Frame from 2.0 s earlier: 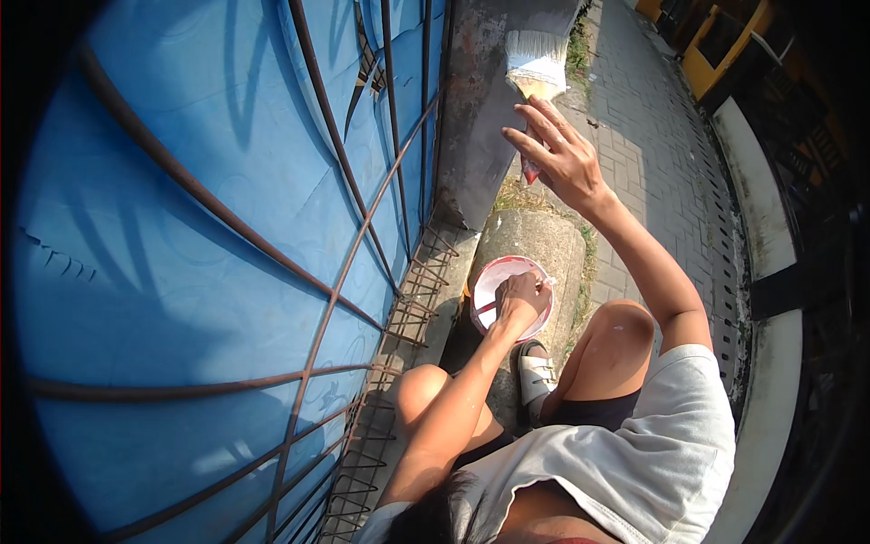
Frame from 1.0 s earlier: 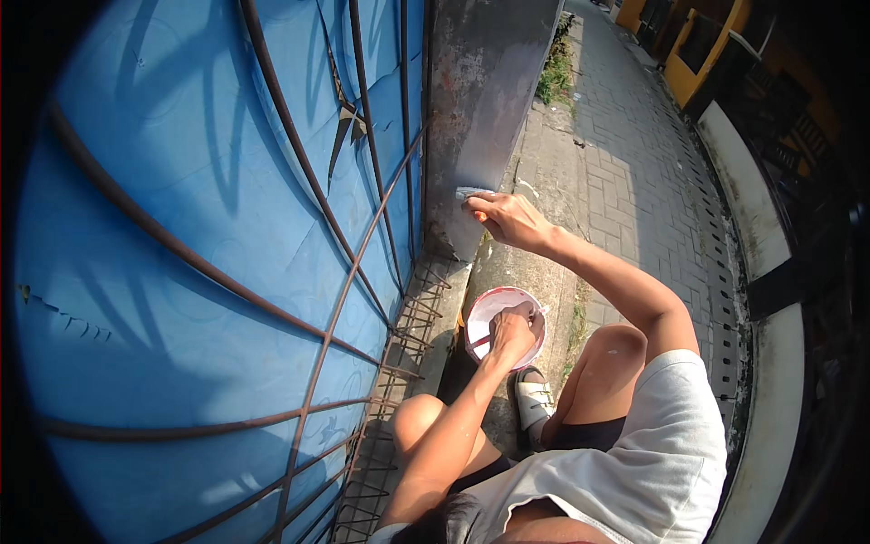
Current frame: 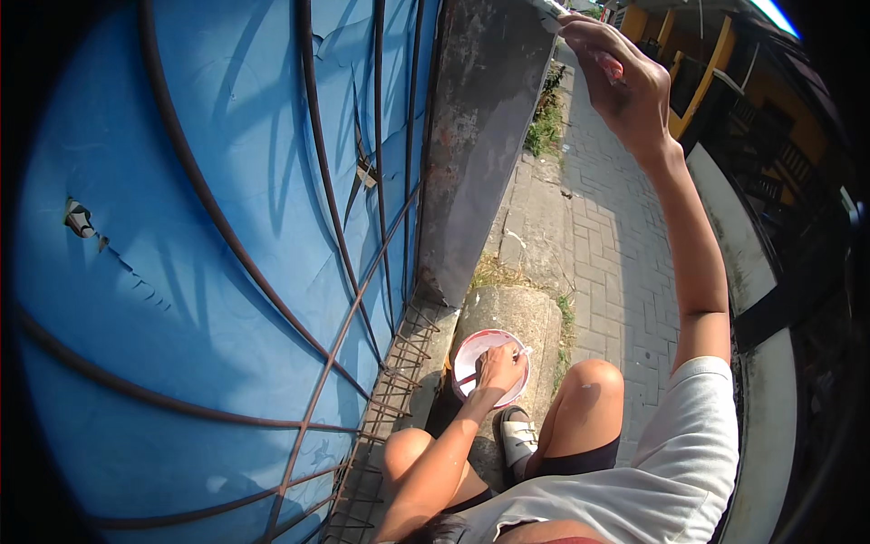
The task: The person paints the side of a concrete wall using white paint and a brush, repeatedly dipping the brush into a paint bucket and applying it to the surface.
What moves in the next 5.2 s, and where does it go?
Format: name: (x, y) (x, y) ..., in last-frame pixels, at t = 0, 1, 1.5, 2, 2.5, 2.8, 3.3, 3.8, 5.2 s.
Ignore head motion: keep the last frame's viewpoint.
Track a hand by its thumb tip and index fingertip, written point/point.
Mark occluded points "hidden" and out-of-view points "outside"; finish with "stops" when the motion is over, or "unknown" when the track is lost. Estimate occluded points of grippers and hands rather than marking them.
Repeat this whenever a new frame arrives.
paintbrush with red-tipped wooden handle: (571, 24) outside (551, 29) (538, 78) (578, 23) outside (560, 6) outside (521, 144)
right hand: (574, 52)/(565, 28) outside (555, 84)/(542, 70) (550, 138)/(537, 130) (574, 71)/(557, 60) (601, 9)/outside outside outside (531, 196)/(510, 185)

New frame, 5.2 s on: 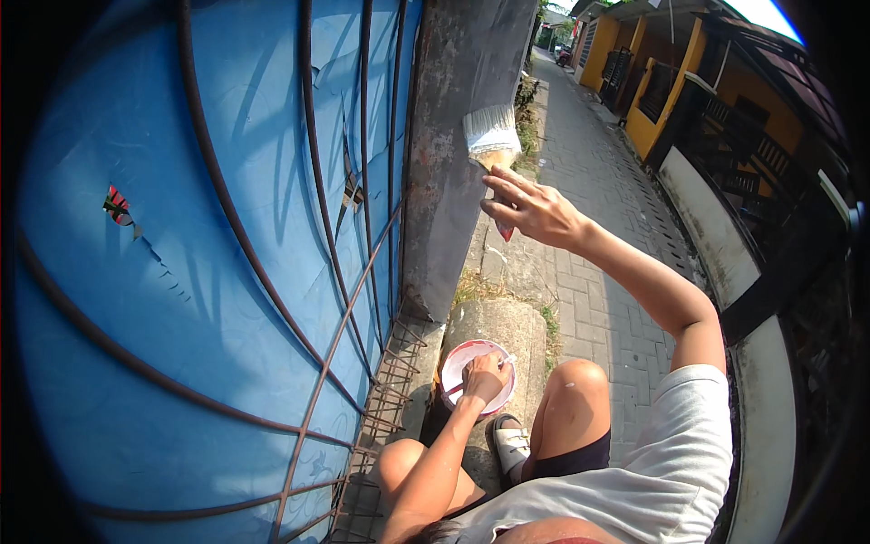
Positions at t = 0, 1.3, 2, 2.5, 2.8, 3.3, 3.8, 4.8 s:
paintbrush with red-tipped wooden handle: (495, 159) hidden (488, 149) (494, 174) (459, 209) (479, 114) (456, 242) (437, 240)
right hand: (506, 207)/(486, 198) outside (494, 143)/(489, 132) (496, 226)/(485, 215) (465, 211)/(461, 208) (474, 152)/(457, 142) (463, 243)/(459, 237) (440, 243)/(436, 240)

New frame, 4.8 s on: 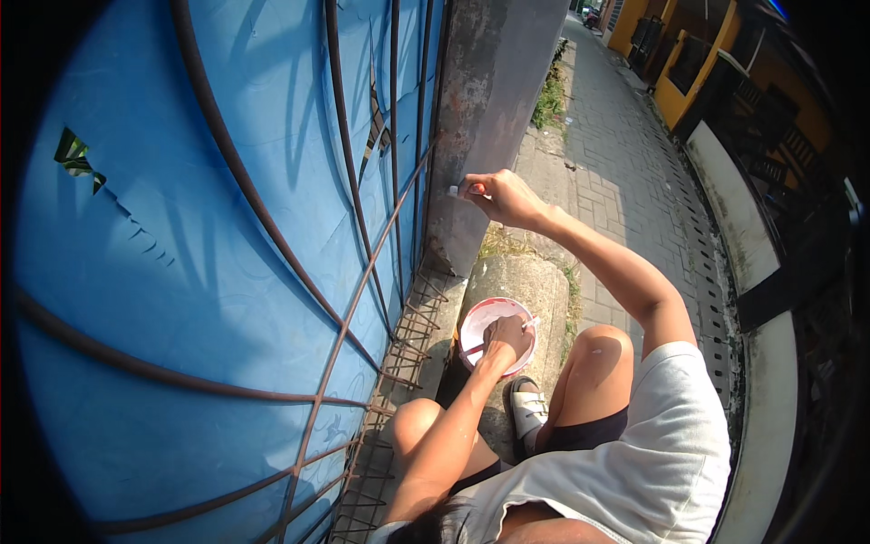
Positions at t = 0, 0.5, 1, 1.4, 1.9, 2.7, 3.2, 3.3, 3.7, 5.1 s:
paintbrush with red-tipped wooden handle: (466, 190) (536, 38) outside outside outside outside outside outside outside (559, 6)
right hand: (470, 194)/(465, 190) (526, 101)/(517, 78) outside unknown

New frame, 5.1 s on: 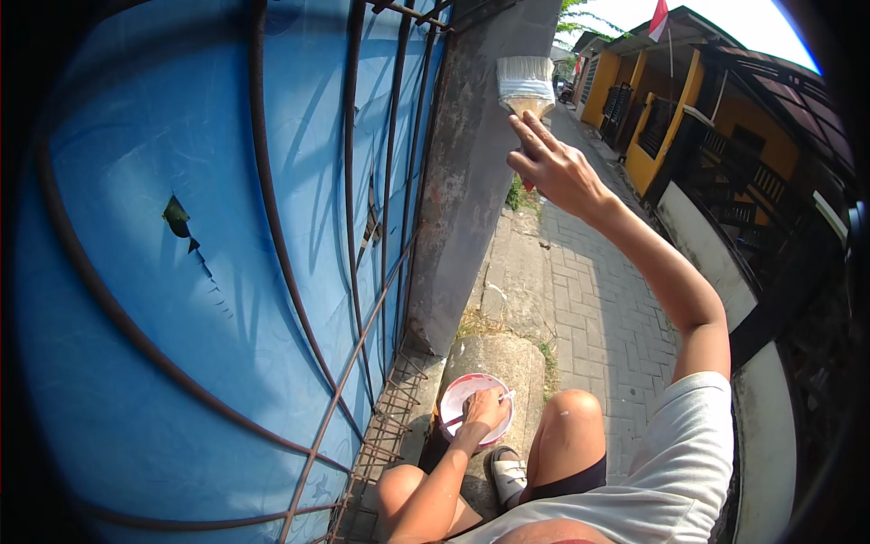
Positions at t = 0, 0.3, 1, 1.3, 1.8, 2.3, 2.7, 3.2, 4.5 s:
paintbrush with red-tipped wooden handle: (526, 106) (548, 63) (476, 149) (479, 78) (516, 302) (580, 378) (551, 385) (519, 392) (517, 398)
red and white paint bucket: (476, 411) (474, 411) (475, 409) (474, 409) (479, 407) (495, 395) stops
left hand: (506, 396)/(501, 397) (504, 396)/(498, 397) (506, 396)/(499, 397) (505, 396)/(499, 396) (510, 387)/(504, 388) (512, 373)/(516, 374) (513, 380)/(519, 369) (509, 378)/(515, 363) (499, 378)/(510, 366)
right hand: (527, 162)/(520, 152) (548, 122)/(539, 107) (481, 121)/(481, 121) (478, 75)/(464, 65) (524, 300)/(511, 283) (608, 356)/(598, 365) (514, 408)/(514, 403) (521, 393)/(520, 391) (527, 394)/(526, 394)

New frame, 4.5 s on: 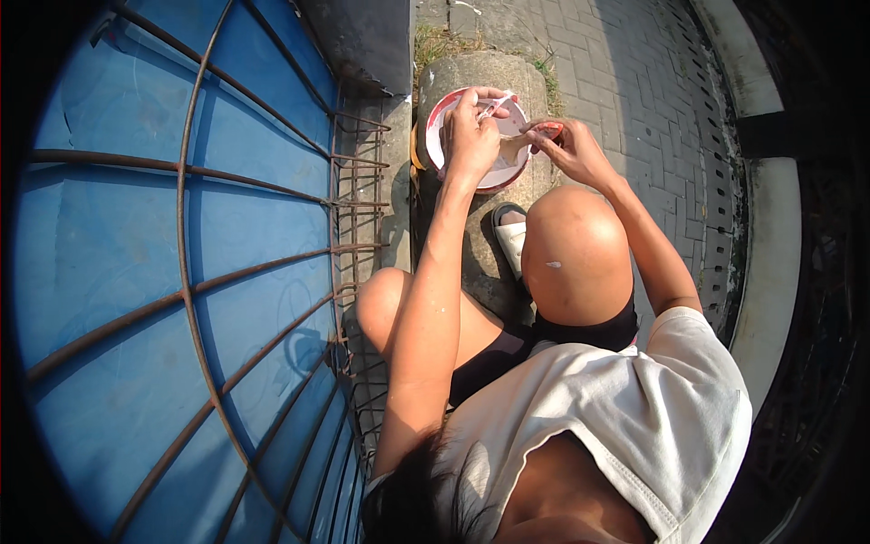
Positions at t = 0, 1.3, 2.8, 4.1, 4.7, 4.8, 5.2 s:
paintbrush with red-tipped wooden handle: (517, 141) (650, 96) (377, 67) (368, 69) (345, 12) (347, 22) (354, 76)
right hand: (531, 136)/(529, 135) (675, 95)/(659, 92) (377, 57)/(377, 53) (365, 55)/(374, 54) (347, 15)/(341, 3) (346, 20)/(344, 7) (357, 68)/(352, 61)

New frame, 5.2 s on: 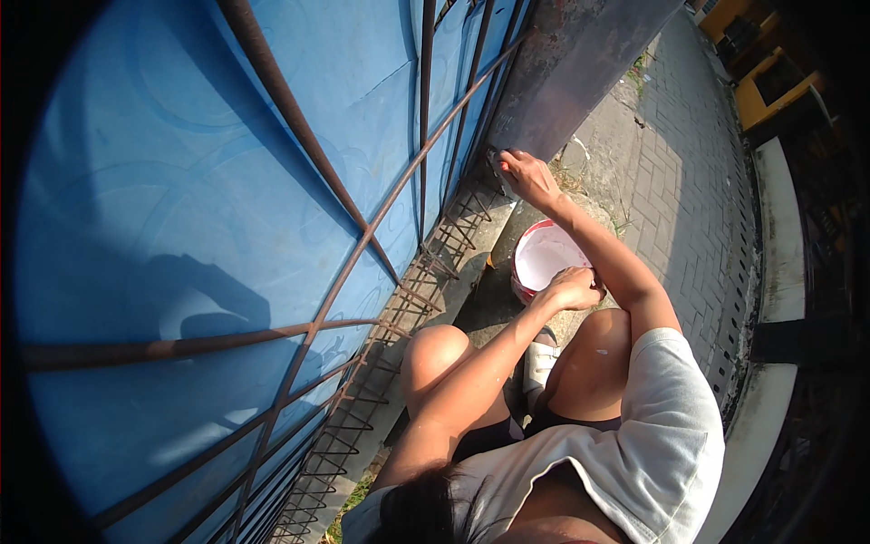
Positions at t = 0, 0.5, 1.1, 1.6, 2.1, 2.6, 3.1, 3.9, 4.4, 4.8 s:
paintbrush with red-tipped wooden handle: (500, 165) (507, 154) (509, 161) (521, 175) (512, 173) (537, 124) (494, 178) (513, 139) (582, 52) (505, 170)
right hand: (506, 160)/(505, 152) (508, 153)/(512, 148) (511, 154)/(513, 149) (522, 168)/(524, 165) (514, 170)/(519, 169) (530, 155)/(523, 135) (500, 181)/(496, 176) (505, 179)/(494, 166) (558, 90)/(554, 74) (507, 177)/(501, 170)

